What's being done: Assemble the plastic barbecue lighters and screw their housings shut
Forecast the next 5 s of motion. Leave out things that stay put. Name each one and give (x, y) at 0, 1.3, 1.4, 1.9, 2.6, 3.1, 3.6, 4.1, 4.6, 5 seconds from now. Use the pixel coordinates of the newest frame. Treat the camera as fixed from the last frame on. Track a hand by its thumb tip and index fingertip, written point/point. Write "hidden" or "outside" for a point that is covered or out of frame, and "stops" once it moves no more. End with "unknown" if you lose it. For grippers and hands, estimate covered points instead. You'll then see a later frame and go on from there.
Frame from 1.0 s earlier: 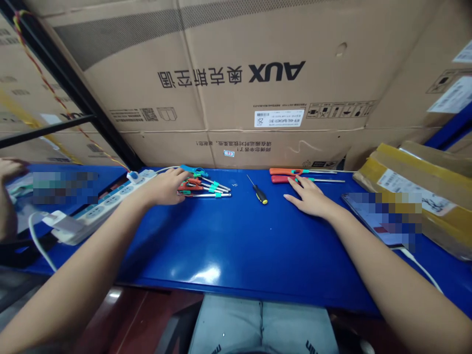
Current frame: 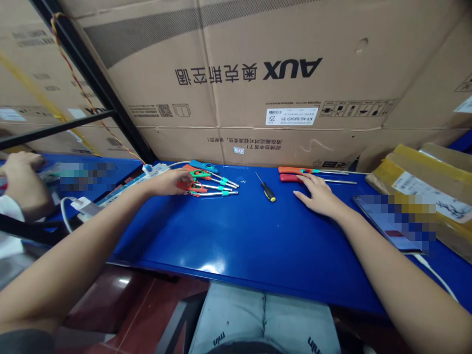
orange lighter housing base half: (189, 182) (197, 202) (200, 203) (221, 218) (286, 226) (278, 223) (272, 227) stops
orange lighter housing cover half: (189, 180) (196, 200) (199, 202) (221, 216) (286, 223) (280, 218) (275, 208) stops
metal nozzle tube with teal collar: (219, 194) (233, 201) (237, 201) (255, 215) (335, 232) (327, 231) (319, 230) (319, 230) (309, 228) (328, 224)
left hand: (189, 192)/(191, 184) (193, 207)/(200, 197) (196, 209)/(202, 199) (216, 224)/(221, 215) (280, 235)/(281, 223) (283, 229)/(286, 217) (264, 205)/(262, 207) (263, 220)/(264, 212) (260, 227)/(264, 222) (264, 229)/(265, 222)
right hand: (294, 191)/(296, 177) (267, 212)/(257, 202) (267, 212)/(257, 201) (266, 215)/(257, 209) (328, 239)/(328, 229) (287, 236)/(282, 220) (282, 204)/(289, 212) (284, 203)/(288, 203) (300, 226)/(300, 231) (300, 220)/(301, 223)

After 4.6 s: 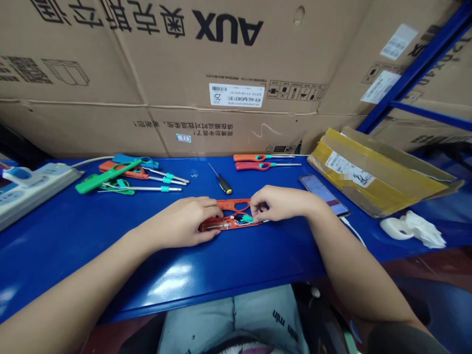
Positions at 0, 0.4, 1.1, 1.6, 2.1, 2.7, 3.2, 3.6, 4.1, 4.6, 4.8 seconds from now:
metal nozzle tube with teal collar: (265, 220) (281, 214) (286, 212) stops
teal plastic trigger: (247, 219) (249, 213) (245, 211) (246, 202) (246, 204) (246, 206) (246, 206) (246, 206) (246, 206) (256, 196) (252, 197)
clear lighter gas tank: (218, 226) (218, 226) hidden hidden (219, 225) (221, 225) (221, 226) (218, 210) (219, 217) stops
left hand: (215, 229)/(221, 222) (220, 231)/(222, 221) (228, 218)/(230, 218) (229, 216)/(224, 212) (224, 230)/(224, 220) (225, 230)/(226, 222) (219, 231)/(218, 228) (219, 212)/(218, 212) (216, 229)/(220, 217) (218, 210)/(215, 206) (213, 207)/(212, 204)
right hand: (258, 219)/(258, 223) (256, 212)/(258, 215) (251, 209)/(253, 212) (255, 203)/(255, 204) (237, 223)/(232, 219) (244, 200)/(242, 202) (245, 203)/(244, 207) (246, 200)/(244, 204) (266, 207)/(269, 208) (268, 197)/(268, 201) (261, 200)/(266, 202)

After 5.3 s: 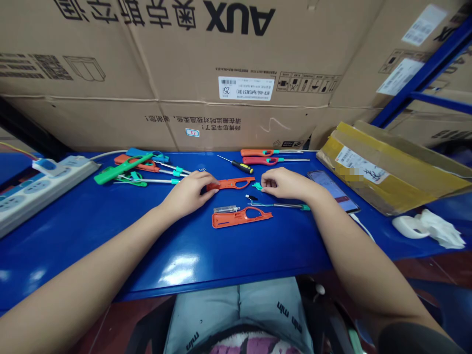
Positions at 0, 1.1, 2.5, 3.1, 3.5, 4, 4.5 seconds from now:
orange lighter housing base half: (241, 217) (239, 208) stops
teal plastic trigger: (257, 186) (255, 186) (232, 193) (237, 196) (239, 194) (264, 177) (278, 159)
left hand: (217, 189)/(219, 188) (225, 215)/(233, 204) (236, 196)/(235, 185) (239, 200)/(238, 194) (241, 199)/(237, 186) (260, 179)/(252, 172) (249, 192)/(253, 194)
right hand: (265, 191)/(268, 192) (264, 189)/(262, 185) (236, 201)/(233, 192) (254, 195)/(250, 193) (239, 196)/(240, 195) (259, 180)/(258, 176) (270, 160)/(272, 158)

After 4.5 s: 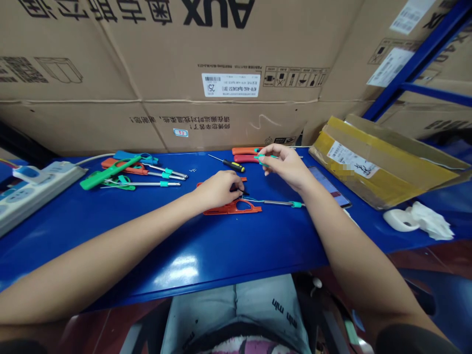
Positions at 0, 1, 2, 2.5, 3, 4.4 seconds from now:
teal plastic trigger: (262, 158) (249, 196) (238, 205) (239, 207) (239, 206) (232, 207)
small black piezo igniter: (243, 194) (230, 201) (230, 202) (231, 203) (231, 201) (225, 206)
left hand: (240, 192)/(244, 193) (228, 199)/(229, 201) (228, 201)/(229, 201) (230, 203)/(229, 202) (230, 202)/(229, 199) (224, 207)/(225, 207)
right hand: (257, 159)/(260, 156) (246, 199)/(245, 196) (236, 207)/(236, 201) (238, 209)/(236, 205) (237, 207)/(236, 203) (234, 213)/(230, 207)

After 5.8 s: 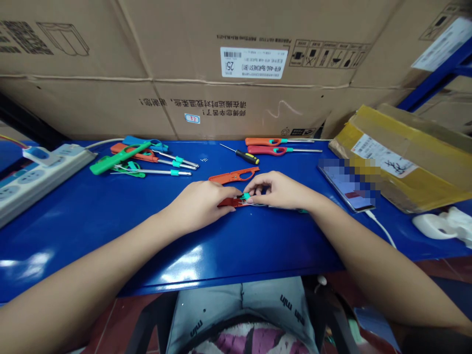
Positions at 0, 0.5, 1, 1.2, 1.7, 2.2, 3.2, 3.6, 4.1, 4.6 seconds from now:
orange lighter housing base half: (234, 203) (237, 202) (240, 202) (241, 202) (242, 202) (243, 201) (245, 199) stops
metal nozzle tube with teal collar: (294, 209) (294, 209) (294, 209) (282, 207) hidden hidden hidden hidden hidden hidden
left hand: (230, 207)/(239, 197) (233, 206)/(242, 199) (235, 206)/(241, 201) (235, 206)/(242, 202) (237, 207)/(243, 201) (238, 206)/(243, 201) (242, 207)/(248, 198) (244, 203)/(246, 199) (244, 201)/(248, 198) (243, 198)/(247, 196)
right hand: (248, 203)/(245, 198) (251, 203)/(246, 198) (255, 202)/(253, 199) (258, 204)/(259, 205) (262, 203)/(260, 208) (262, 201)/(263, 206) (260, 208)/(259, 204) (257, 209)/(258, 204) (260, 204)/(260, 202) (257, 202)/(260, 201)

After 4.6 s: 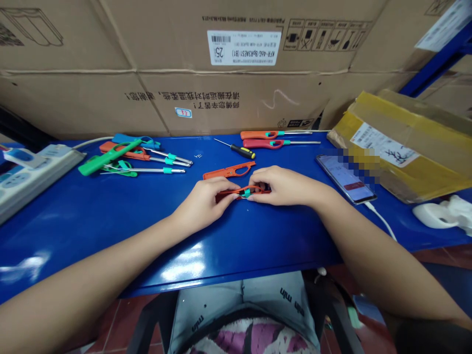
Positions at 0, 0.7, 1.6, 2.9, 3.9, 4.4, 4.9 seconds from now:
right hand: (254, 198)/(257, 196) (246, 193)/(247, 193) (274, 194)/(279, 192) (270, 202)/(279, 194) (268, 197)/(273, 196) stops

